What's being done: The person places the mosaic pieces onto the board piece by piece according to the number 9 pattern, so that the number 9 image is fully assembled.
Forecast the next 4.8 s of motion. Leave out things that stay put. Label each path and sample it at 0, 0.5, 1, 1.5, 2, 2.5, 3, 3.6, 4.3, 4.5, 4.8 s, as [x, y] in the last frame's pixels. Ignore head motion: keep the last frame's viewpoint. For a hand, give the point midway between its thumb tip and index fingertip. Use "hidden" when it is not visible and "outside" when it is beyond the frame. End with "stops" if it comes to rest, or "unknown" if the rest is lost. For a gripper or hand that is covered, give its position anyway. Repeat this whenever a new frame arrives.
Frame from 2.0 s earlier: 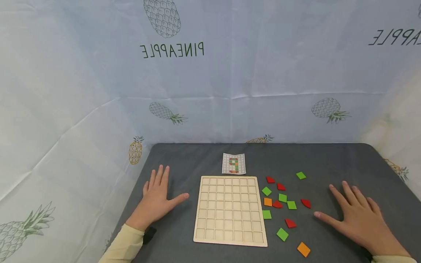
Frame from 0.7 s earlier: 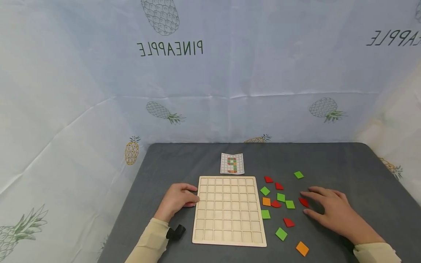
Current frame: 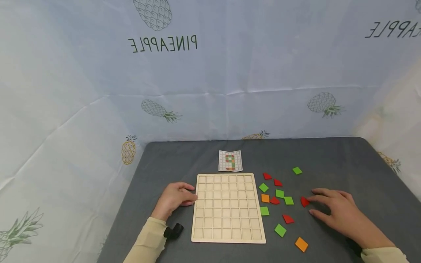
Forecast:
red quarter-circle tile: [305, 202] [304, 202] [303, 201] [298, 196] [280, 188] [233, 184] [216, 185] stops
right hand: [311, 210] [308, 206] [307, 205] [302, 200] [282, 194] [236, 188] [217, 189] stops

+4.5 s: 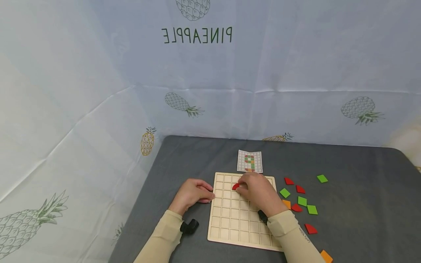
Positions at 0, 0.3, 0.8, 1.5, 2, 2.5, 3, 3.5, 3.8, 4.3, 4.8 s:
green square tile: [322, 178] [322, 178] [322, 178] [323, 179] [323, 178] [324, 179] [320, 180] [313, 180] [303, 179] [276, 178] [252, 184]
right hand: [237, 190] [238, 190] [286, 179] [328, 183] [328, 184] [330, 184] [326, 186] [317, 185] [307, 185] [278, 183] [254, 187]

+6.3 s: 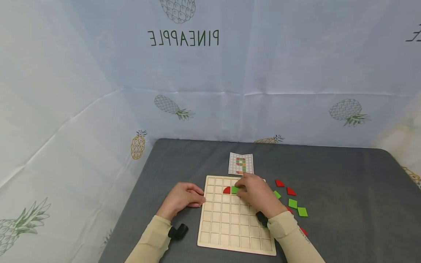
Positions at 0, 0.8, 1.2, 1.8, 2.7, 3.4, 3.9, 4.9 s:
right hand: [237, 192] [237, 191] [237, 191] [237, 192] [237, 192] [248, 193] [299, 212] [307, 217]

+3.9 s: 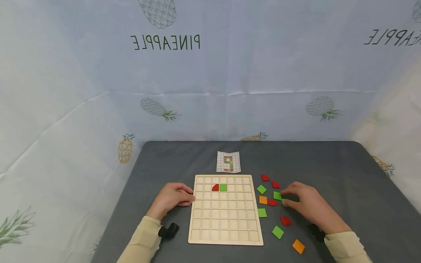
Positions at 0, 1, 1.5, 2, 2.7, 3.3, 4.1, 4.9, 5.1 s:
green square tile: [285, 203] [286, 203] [286, 203] [264, 193] [223, 190] [215, 195] stops
right hand: [282, 203] [290, 207] [289, 208] [268, 198] [226, 194] [216, 199] stops

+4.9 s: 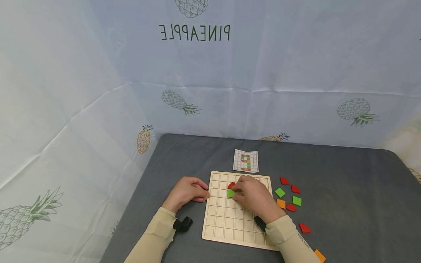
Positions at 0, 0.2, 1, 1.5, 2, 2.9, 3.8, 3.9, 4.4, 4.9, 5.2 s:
red quarter-circle tile: [295, 189] [295, 189] [296, 189] [296, 189] [295, 189] [296, 188] [296, 187] [295, 187] [295, 188] [285, 186] [268, 185]
right hand: [233, 197] [233, 197] [278, 186] [297, 191] [297, 191] [297, 192] [297, 192] [297, 192] [297, 192] [286, 190] [268, 189]

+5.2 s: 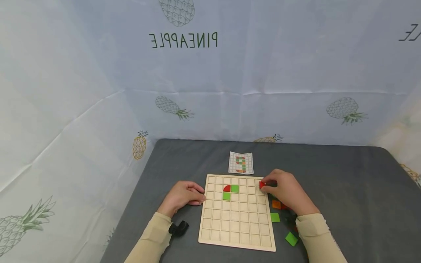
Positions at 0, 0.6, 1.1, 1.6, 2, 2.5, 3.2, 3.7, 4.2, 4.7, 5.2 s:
red quarter-circle tile: [262, 186] [243, 188] stops
green square tile: [292, 201] [292, 201] [292, 201] [292, 201] [292, 201] [292, 201] [292, 200] [292, 200] [292, 200] [292, 199] [280, 193]
right hand: [262, 190] [243, 191] [242, 192] [242, 192] [242, 191] [242, 191] [273, 192] [295, 204] [296, 205] [296, 203] [284, 198]

